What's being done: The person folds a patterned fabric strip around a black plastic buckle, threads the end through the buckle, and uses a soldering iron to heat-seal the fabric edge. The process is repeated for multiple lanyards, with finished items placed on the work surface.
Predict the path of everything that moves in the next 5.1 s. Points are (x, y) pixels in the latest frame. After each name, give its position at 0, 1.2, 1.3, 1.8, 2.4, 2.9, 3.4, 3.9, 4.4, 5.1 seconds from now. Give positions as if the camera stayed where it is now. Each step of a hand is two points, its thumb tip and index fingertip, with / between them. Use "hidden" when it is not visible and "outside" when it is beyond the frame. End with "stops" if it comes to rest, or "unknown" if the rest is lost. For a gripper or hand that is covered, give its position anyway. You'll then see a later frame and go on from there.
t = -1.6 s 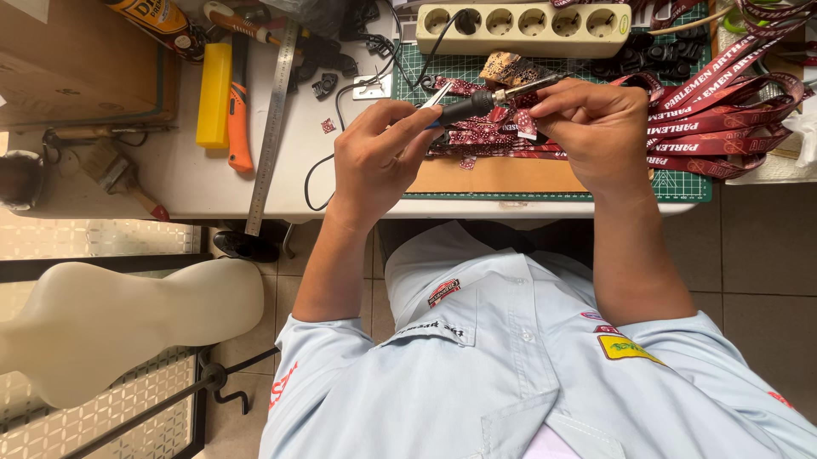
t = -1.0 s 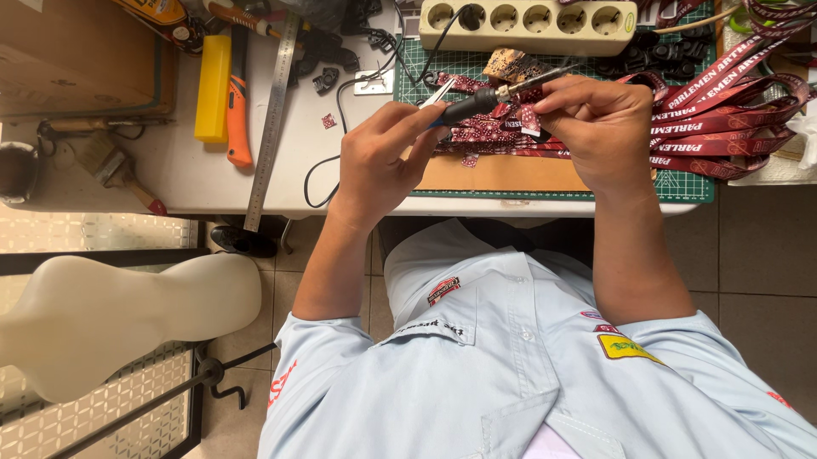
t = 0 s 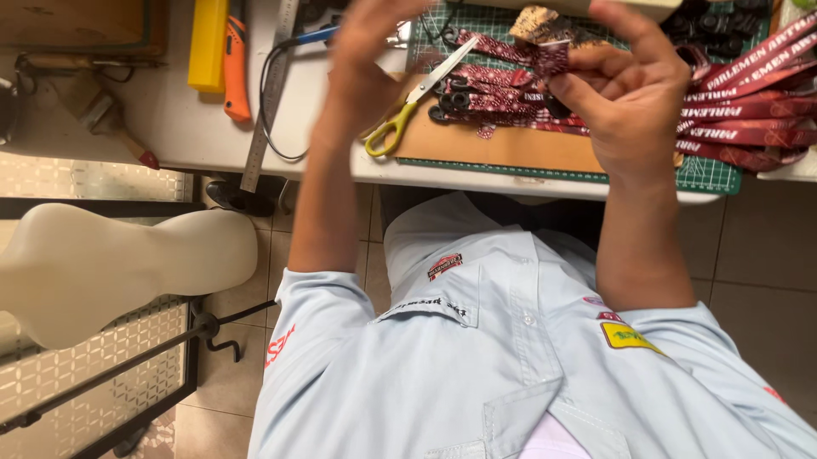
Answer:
blue-handled soldering iron: (334, 32) (411, 9) (448, 26) (478, 58) (475, 57) (471, 59) (472, 59) (474, 62) (476, 61) (301, 16)
maroon patterned lanyard with black buckle: (553, 64) (534, 70) (535, 68) (540, 76) (541, 76) (540, 78) (540, 78) (541, 78) (541, 76) (551, 66)
left hand: (438, 59)/(429, 5) (385, 36)/(380, 20) (420, 49)/(413, 36) (442, 79)/(442, 50) (441, 81)/(438, 52) (440, 84)/(434, 56) (441, 84)/(434, 60) (443, 86)/(435, 60) (444, 83)/(436, 58) (322, 16)/(315, 9)
right hand: (561, 81)/(594, 27) (536, 80)/(558, 57) (537, 79)/(561, 53) (542, 81)/(570, 54) (543, 83)/(555, 65) (543, 85)/(555, 66) (543, 86)/(554, 65) (545, 86)/(555, 64) (545, 83)/(557, 62) (554, 73)/(566, 47)

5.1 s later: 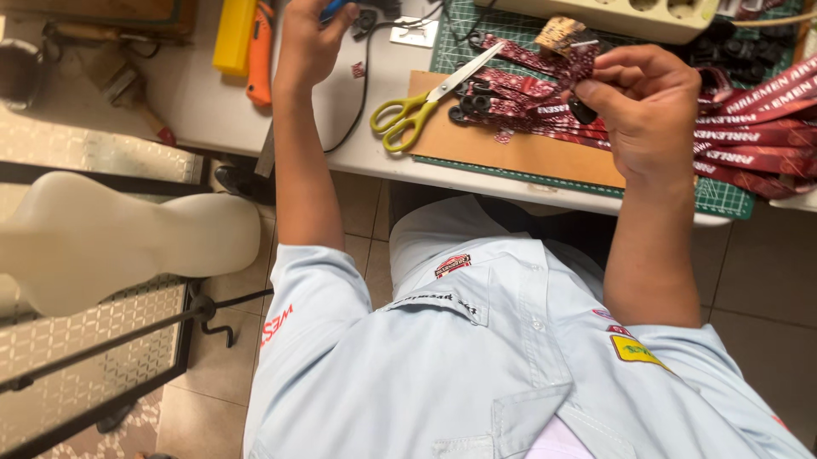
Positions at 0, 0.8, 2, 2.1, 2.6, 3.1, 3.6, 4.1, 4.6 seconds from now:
blue-handled soldering iron: (336, 6) (393, 31) stops
maroon patterned lanyard with black buckle: (581, 77) (567, 83) (577, 89) (575, 89) (558, 117) (550, 116) (559, 121) (579, 102) (576, 105)
left hand: (356, 8)/(349, 1) (548, 103)/(556, 70) (559, 112)/(564, 92) (557, 109)/(561, 86) (545, 137)/(561, 107) (559, 126)/(565, 103) (559, 122)/(570, 99) (572, 112)/(583, 91) (570, 131)/(581, 97)
right hand: (583, 84)/(597, 59) (577, 85)/(610, 50) (576, 96)/(600, 64) (576, 96)/(597, 66) (557, 130)/(585, 61) (554, 132)/(579, 63) (555, 132)/(570, 68) (584, 102)/(606, 71) (584, 109)/(594, 97)

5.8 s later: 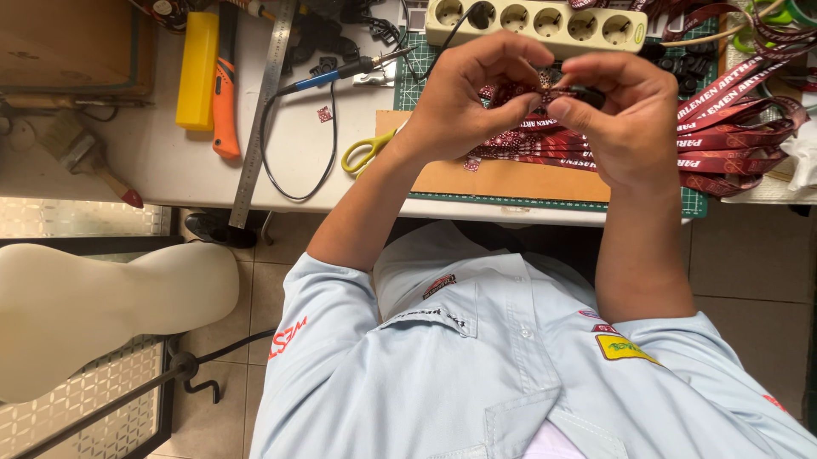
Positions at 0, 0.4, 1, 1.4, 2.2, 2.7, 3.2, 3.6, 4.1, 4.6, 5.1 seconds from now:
maroon patterned lanyard with black buckle: (546, 97) (548, 94) (536, 103) (524, 115) (528, 112) (529, 119) (526, 120) (532, 124) (534, 109) (536, 98) (532, 130)
left hand: (537, 102)/(546, 64) (530, 97)/(543, 85) (535, 120)/(541, 84) (526, 136)/(527, 105) (522, 119)/(524, 103) (509, 126)/(522, 118) (507, 128)/(514, 111) (512, 130)/(522, 115) (517, 122)/(522, 108) (524, 115)/(530, 107) (519, 137)/(513, 131)
right hand: (556, 106)/(568, 76) (560, 93)/(560, 81) (552, 95)/(548, 91) (539, 112)/(537, 107) (535, 117)/(538, 112) (564, 103)/(546, 101) (546, 129)/(548, 113) (549, 150)/(538, 119) (548, 119)/(546, 111) (544, 109)/(547, 101) (533, 133)/(549, 127)

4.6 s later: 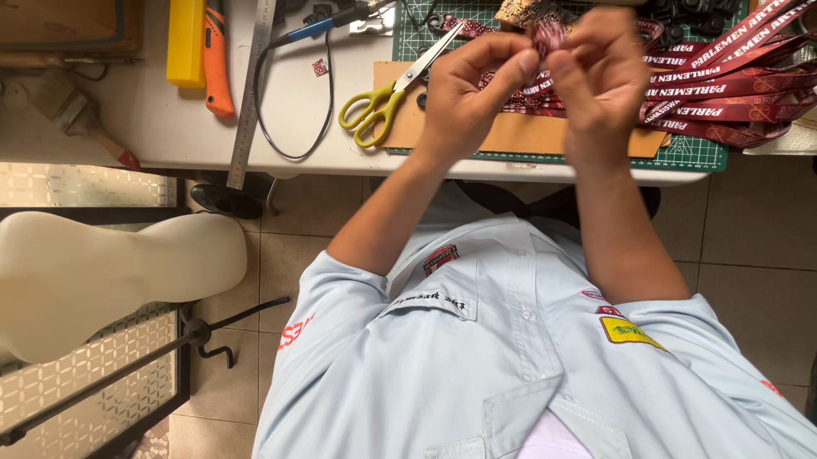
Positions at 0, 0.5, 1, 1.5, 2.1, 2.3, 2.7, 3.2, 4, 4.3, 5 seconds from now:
maroon patterned lanyard with black buckle: (546, 43) (540, 82) (542, 86) (546, 88) (546, 81) (546, 81) (545, 61) (542, 56) (548, 75) (547, 80) (547, 70)
left hand: (532, 64)/(539, 55) (525, 90)/(518, 83) (538, 108)/(531, 90) (538, 113)/(538, 88) (533, 94)/(536, 72) (527, 95)/(529, 79) (533, 90)/(535, 41) (524, 74)/(531, 39) (526, 77)/(534, 54) stops
right hand: (555, 55)/(559, 46) (542, 86)/(560, 79) (553, 86)/(559, 77) (551, 90)/(554, 94) (549, 81)/(557, 79) (549, 79)/(557, 79) (546, 65)/(546, 68) (555, 57)/(555, 63) (545, 95)/(554, 54) (536, 89)/(552, 62) (551, 80)/(559, 73)

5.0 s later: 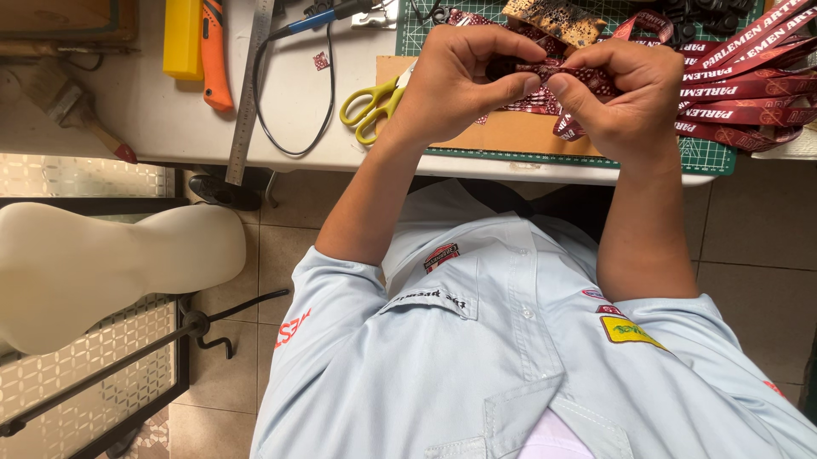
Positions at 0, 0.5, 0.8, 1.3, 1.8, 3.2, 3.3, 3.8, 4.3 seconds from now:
maroon patterned lanyard with black buckle: (551, 71) (548, 70) (547, 68) (549, 66) (546, 61) (493, 36) (493, 38) (497, 52) (489, 45)
left hand: (531, 83)/(538, 54) (534, 84)/(542, 56) (535, 83)/(539, 55) (531, 93)/(539, 50) (503, 63)/(501, 32) (374, 51)/(368, 38) (375, 55)/(368, 40) (375, 59)/(366, 45) (460, 62)/(449, 34)
right hand: (556, 81)/(564, 75) (558, 85)/(560, 69) (550, 76)/(552, 75) (566, 67)/(569, 69) (570, 93)/(569, 78) (804, 15)/(782, 27) (794, 9)/(776, 34) (763, 6)/(763, 40) (629, 48)/(621, 59)

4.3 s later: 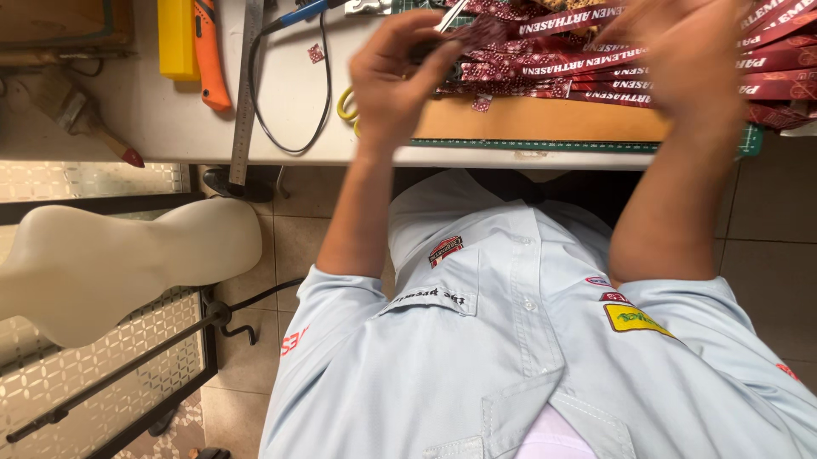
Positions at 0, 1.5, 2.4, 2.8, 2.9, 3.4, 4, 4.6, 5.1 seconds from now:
maroon patterned lanyard with black buckle: (483, 32) (572, 60) (565, 75) (567, 77) (566, 77) (579, 90) (573, 106) (572, 104) (581, 100)
left hand: (453, 51)/(439, 22) (517, 110)/(495, 18) (501, 82)/(507, 68) (508, 83)/(510, 72) (507, 83)/(509, 70) (516, 96)/(485, 52) (514, 118)/(519, 68) (512, 134)/(503, 104) (530, 135)/(546, 91)
right hand: (640, 22)/(632, 34) (563, 57)/(563, 49) (541, 97)/(548, 45) (538, 99)/(550, 54) (540, 100)/(550, 55) (554, 100)/(556, 86) (542, 122)/(546, 110) (544, 128)/(545, 111) (552, 122)/(555, 103)

